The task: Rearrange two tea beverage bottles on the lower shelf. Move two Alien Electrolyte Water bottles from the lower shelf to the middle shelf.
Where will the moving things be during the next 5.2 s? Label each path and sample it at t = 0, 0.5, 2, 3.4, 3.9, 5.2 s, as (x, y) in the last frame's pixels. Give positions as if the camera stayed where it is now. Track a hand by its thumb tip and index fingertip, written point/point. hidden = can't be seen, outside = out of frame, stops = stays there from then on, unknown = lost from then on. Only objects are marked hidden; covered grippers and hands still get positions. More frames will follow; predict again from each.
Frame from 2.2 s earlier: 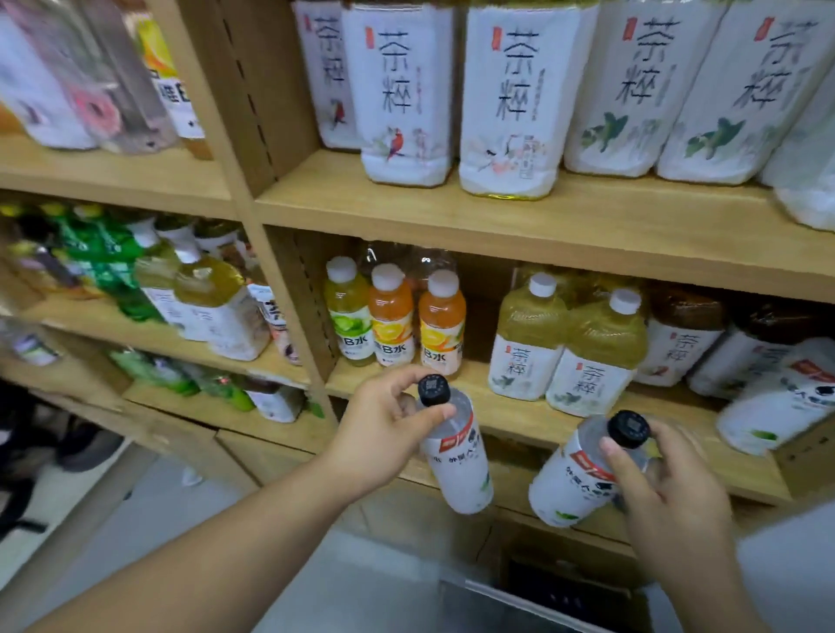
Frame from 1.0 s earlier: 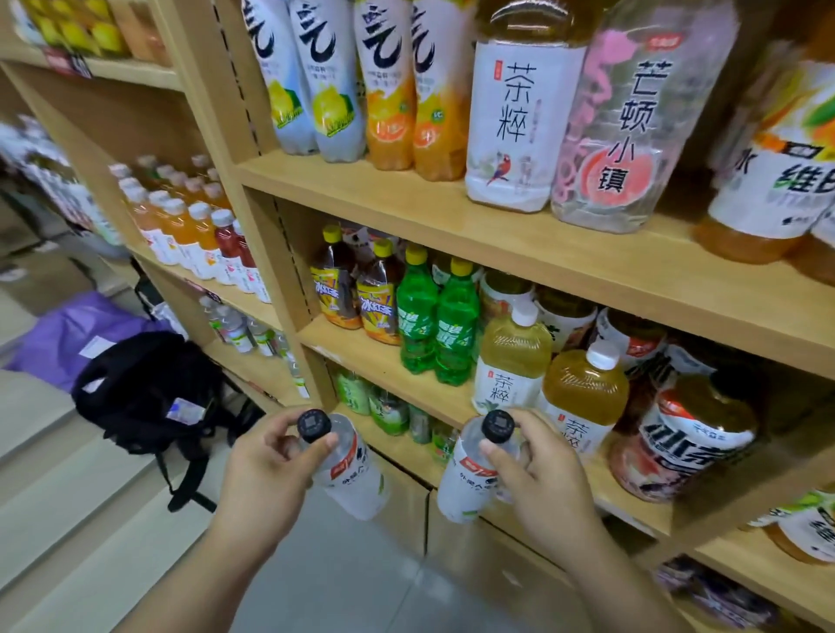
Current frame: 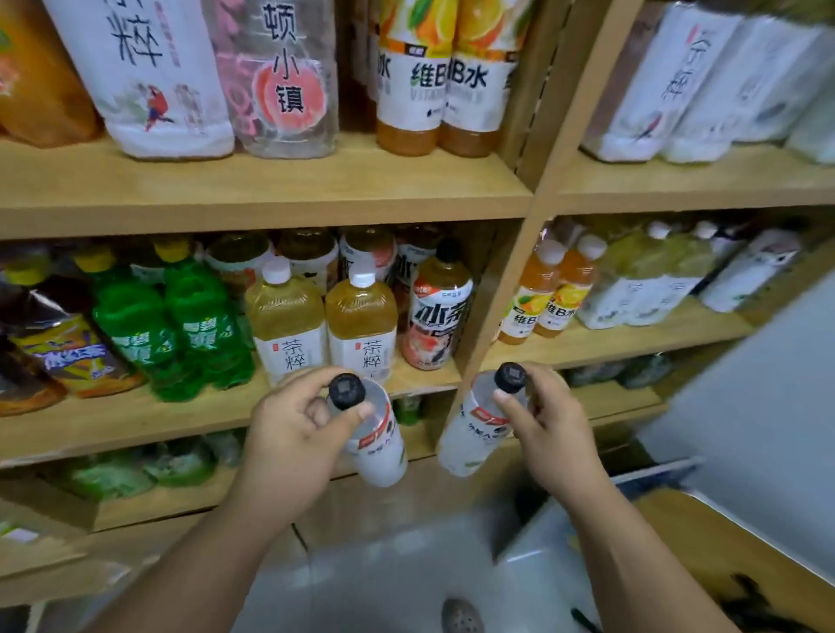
white Alien electrolyte water bottle with black cap: (373, 437) (565, 345) (571, 306) stops
white Alien electrolyte water bottle with black cap: (480, 422) (621, 334) (610, 299) stops
iced black tea bottle with yellow cap: (16, 365) (16, 365) (16, 365) outside outside outside
iced black tea bottle with yellow cap: (72, 339) (72, 339) (72, 339) (35, 349) (32, 359) outside
left hand: (370, 405)/(366, 386) (577, 315)/(582, 298) (421, 353)/(391, 328) outside outside outside
right hand: (496, 391)/(498, 377) (648, 302)/(646, 292) (492, 309)/(484, 295) (19, 364)/(58, 304) (31, 395)/(56, 311) outside/(37, 361)

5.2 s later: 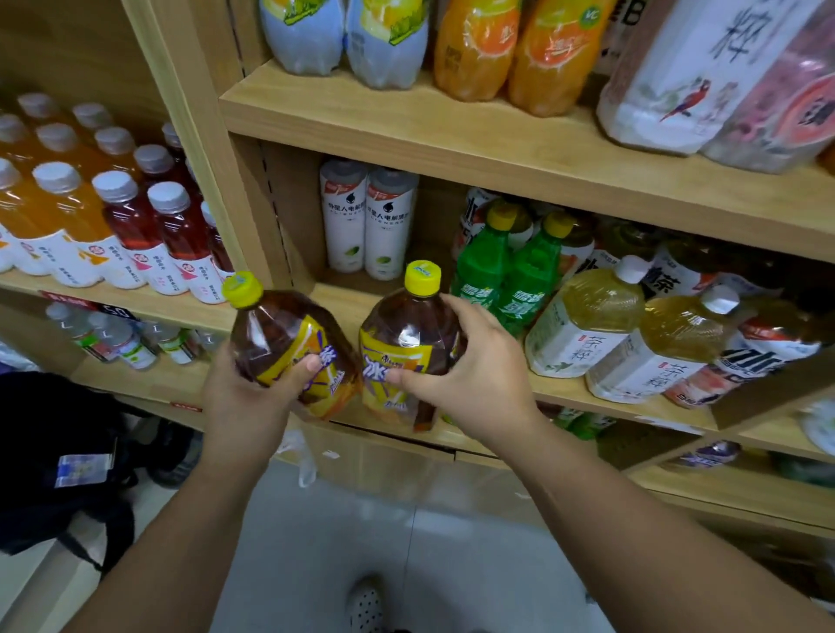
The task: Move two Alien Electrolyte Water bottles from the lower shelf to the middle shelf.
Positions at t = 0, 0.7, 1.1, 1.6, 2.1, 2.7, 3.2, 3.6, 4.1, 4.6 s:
iced black tea bottle with yellow cap: (290, 350) (778, 608) outside outside outside (776, 498) (763, 490) (768, 490) (753, 465) (747, 458)
iced black tea bottle with yellow cap: (408, 350) outside outside outside outside (827, 511) (811, 498) (809, 492) (811, 491) (793, 473)
left hand: (321, 355)/(282, 338) (733, 612)/(667, 542) outside/(781, 537) outside (834, 561)/(809, 513) (775, 506)/(751, 467) (757, 499)/(730, 462) (754, 487)/(780, 467) (730, 477)/(769, 452) (725, 477)/(761, 448)
right hand: (386, 374)/(437, 293) outside outside outside outside (829, 524)/(828, 477) (804, 505)/(820, 480) (805, 496)/outside (801, 496)/outside (788, 480)/(814, 443)

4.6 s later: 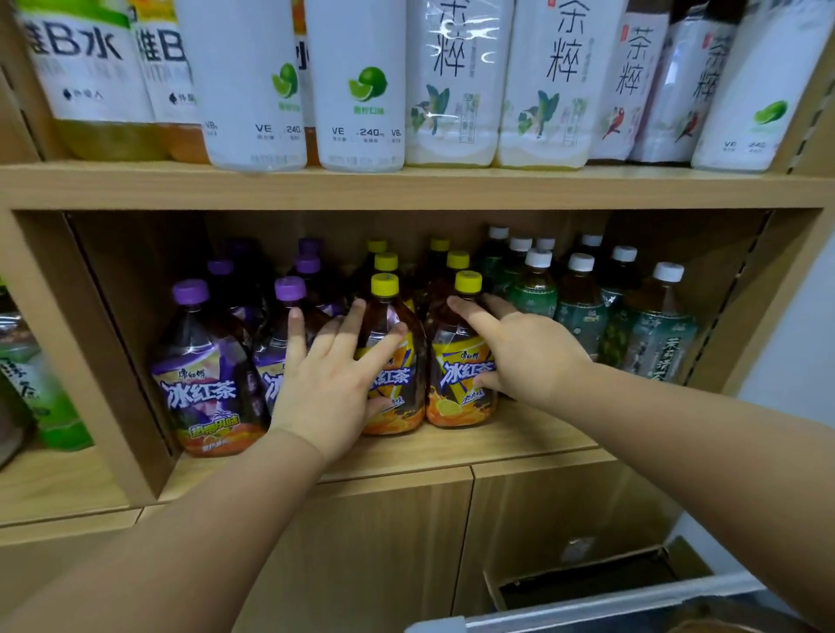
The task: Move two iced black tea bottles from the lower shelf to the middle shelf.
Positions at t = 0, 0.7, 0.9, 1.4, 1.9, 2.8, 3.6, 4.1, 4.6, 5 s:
white Alien electrolyte water bottle with black cap: (245, 78) (245, 78) (245, 78) (266, 77) (265, 71) (80, 23) hidden hidden outside outside
white Alien electrolyte water bottle with black cap: (357, 78) (357, 78) (357, 78) (378, 72) (380, 83) outside hidden outside outside outside
left hand: (384, 412)/(390, 329) (152, 33)/outside outside outside outside outside unknown
right hand: (470, 376)/(451, 289) outside/(509, 26) outside outside outside outside unknown

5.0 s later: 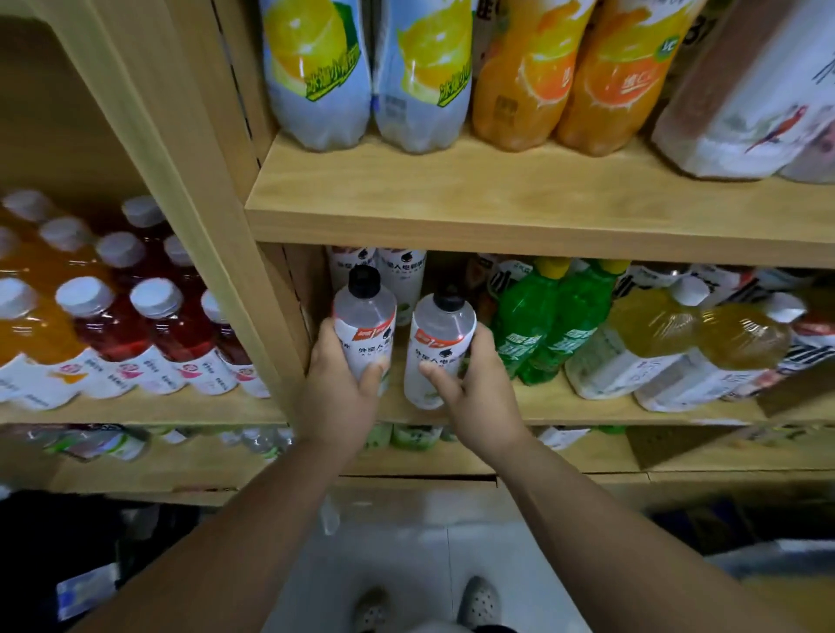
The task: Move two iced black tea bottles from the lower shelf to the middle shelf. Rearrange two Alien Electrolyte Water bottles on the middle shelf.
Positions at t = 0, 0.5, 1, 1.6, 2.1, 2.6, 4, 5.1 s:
white Alien electrolyte water bottle with black cap: (364, 333) (379, 302) (375, 314) (346, 299) (346, 298) (340, 292) stops
white Alien electrolyte water bottle with black cap: (438, 348) (428, 334) (429, 331) (402, 309) (402, 301) stops
left hand: (379, 355)/(342, 317) (386, 356)/(357, 340) (365, 371)/(330, 333) (377, 371)/(335, 330) (362, 381)/(332, 323) (413, 404)/(399, 366) outside outside
right hand: (422, 360)/(450, 328) (413, 346)/(442, 316) (418, 364)/(438, 339) (391, 344)/(417, 312) (394, 330)/(420, 297) (458, 377)/(473, 342) outside outside

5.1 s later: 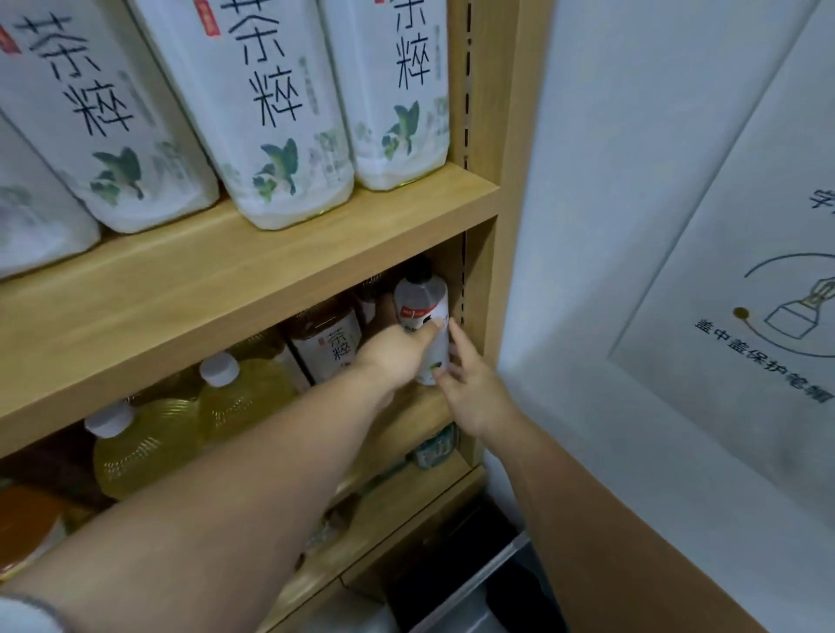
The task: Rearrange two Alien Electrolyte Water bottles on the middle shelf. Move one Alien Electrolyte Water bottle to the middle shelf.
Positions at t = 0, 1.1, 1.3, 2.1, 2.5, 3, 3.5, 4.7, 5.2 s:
white Alien electrolyte water bottle with black cap: (423, 320) (286, 583) outside hidden hidden hidden hidden outside outside
left hand: (436, 315)/(407, 321) (305, 574)/(287, 513) outside unknown
right hand: (437, 366)/(450, 314) (324, 582)/(334, 514) outside unknown

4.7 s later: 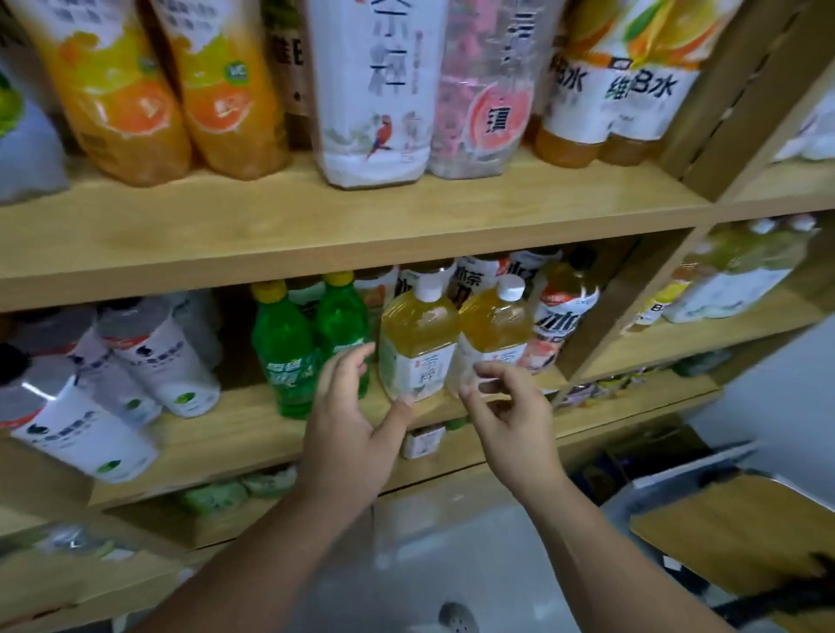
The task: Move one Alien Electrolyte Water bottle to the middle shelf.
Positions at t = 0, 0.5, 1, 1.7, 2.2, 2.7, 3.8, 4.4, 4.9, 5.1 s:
yellow-green tea bottle with white leaf label: (417, 339) (419, 339) (425, 355) (438, 389) (629, 381) outside outside (829, 303) outside outside
amber tea bottle with white floral label: (491, 337) (489, 337) (491, 349) (523, 391) (745, 398) outside outside outside outside outside
left hand: (406, 392)/(373, 340) (445, 352)/(403, 316) (456, 366)/(414, 317) (464, 407)/(440, 328) (665, 417)/(679, 323) outside outside outside outside outside
right hand: (463, 388)/(472, 369) (502, 339)/(506, 285) (505, 365)/(508, 294) (526, 410)/(544, 324) (757, 419)/(808, 333) outside outside outside outside outside

